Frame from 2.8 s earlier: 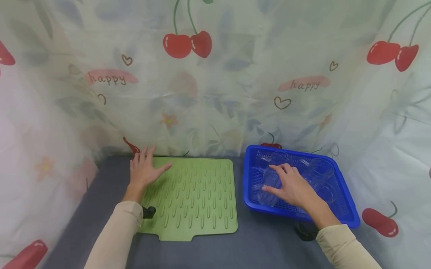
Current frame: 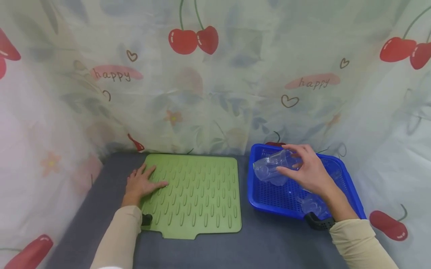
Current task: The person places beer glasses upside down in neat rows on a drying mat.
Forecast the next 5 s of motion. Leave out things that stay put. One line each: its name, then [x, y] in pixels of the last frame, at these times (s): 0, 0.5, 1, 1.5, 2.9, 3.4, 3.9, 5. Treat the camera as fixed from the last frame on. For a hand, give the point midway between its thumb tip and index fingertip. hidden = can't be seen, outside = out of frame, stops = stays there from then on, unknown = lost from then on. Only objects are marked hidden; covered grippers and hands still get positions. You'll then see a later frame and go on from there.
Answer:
clear beer glass with handle: [275, 164] [268, 157] [255, 155] [242, 155] [199, 163] [188, 163] [179, 161] [173, 162]
right hand: [277, 157] [279, 148] [269, 147] [256, 148] [212, 155] [202, 156] [192, 155] [186, 153]

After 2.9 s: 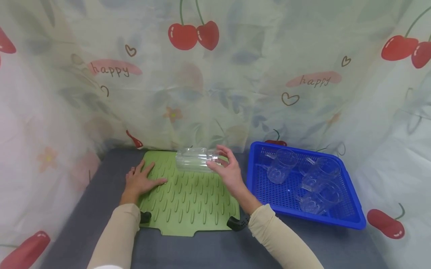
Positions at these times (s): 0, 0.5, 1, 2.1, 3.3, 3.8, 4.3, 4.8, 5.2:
clear beer glass with handle: [198, 161] [188, 161] [178, 158] [172, 159] [170, 162] [169, 164] [172, 160] [169, 160] [168, 161]
right hand: [212, 153] [201, 153] [191, 152] [185, 151] [188, 152] [186, 153] [186, 152] [179, 159] [176, 163]

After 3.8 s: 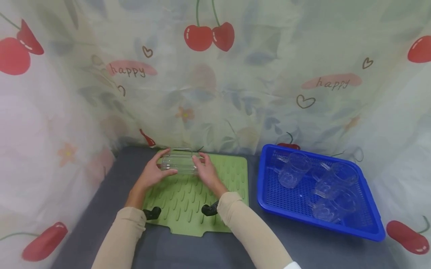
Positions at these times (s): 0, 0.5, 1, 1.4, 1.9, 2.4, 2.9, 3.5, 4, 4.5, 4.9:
clear beer glass with handle: [181, 163] [183, 160] [181, 159] [179, 160] [178, 160] [179, 158] [179, 158] [179, 159] [175, 158] stops
left hand: [176, 159] [175, 154] [174, 151] [176, 151] [178, 151] [169, 156] [164, 167] [163, 171] unknown
right hand: [197, 153] [198, 152] [190, 159] [187, 162] [185, 163] [186, 162] [185, 162] [182, 163] [177, 163] stops

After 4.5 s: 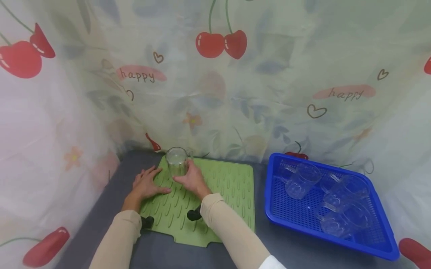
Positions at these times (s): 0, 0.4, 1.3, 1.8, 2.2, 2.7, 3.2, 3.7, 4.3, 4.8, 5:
right hand: [180, 168] [181, 167] [183, 167] [189, 166] [191, 165] [197, 164] unknown

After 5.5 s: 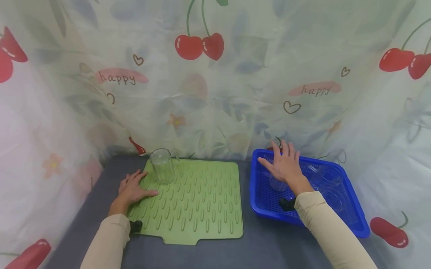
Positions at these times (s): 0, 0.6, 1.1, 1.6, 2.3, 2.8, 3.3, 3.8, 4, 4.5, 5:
clear beer glass with handle: [281, 176] [281, 176] [281, 176] [282, 175] [281, 166] [278, 157] [270, 151] [263, 152] [256, 152] [240, 159] [228, 164]
right hand: [264, 148] [271, 155] [274, 162] [274, 166] [275, 157] [277, 148] [275, 141] [267, 141] [262, 143] [247, 149] [237, 155]

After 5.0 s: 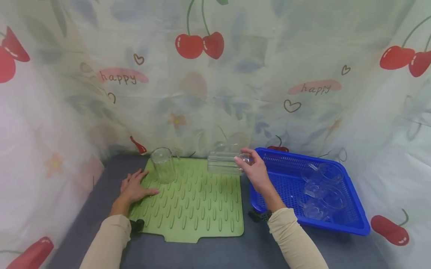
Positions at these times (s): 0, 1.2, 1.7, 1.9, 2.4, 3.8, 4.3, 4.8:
clear beer glass with handle: [229, 163] [221, 167] [216, 167] [215, 166] [212, 165] [206, 164] [203, 165] [200, 167]
right hand: [237, 153] [229, 157] [225, 157] [224, 156] [222, 155] [217, 158] [206, 164] [204, 165]

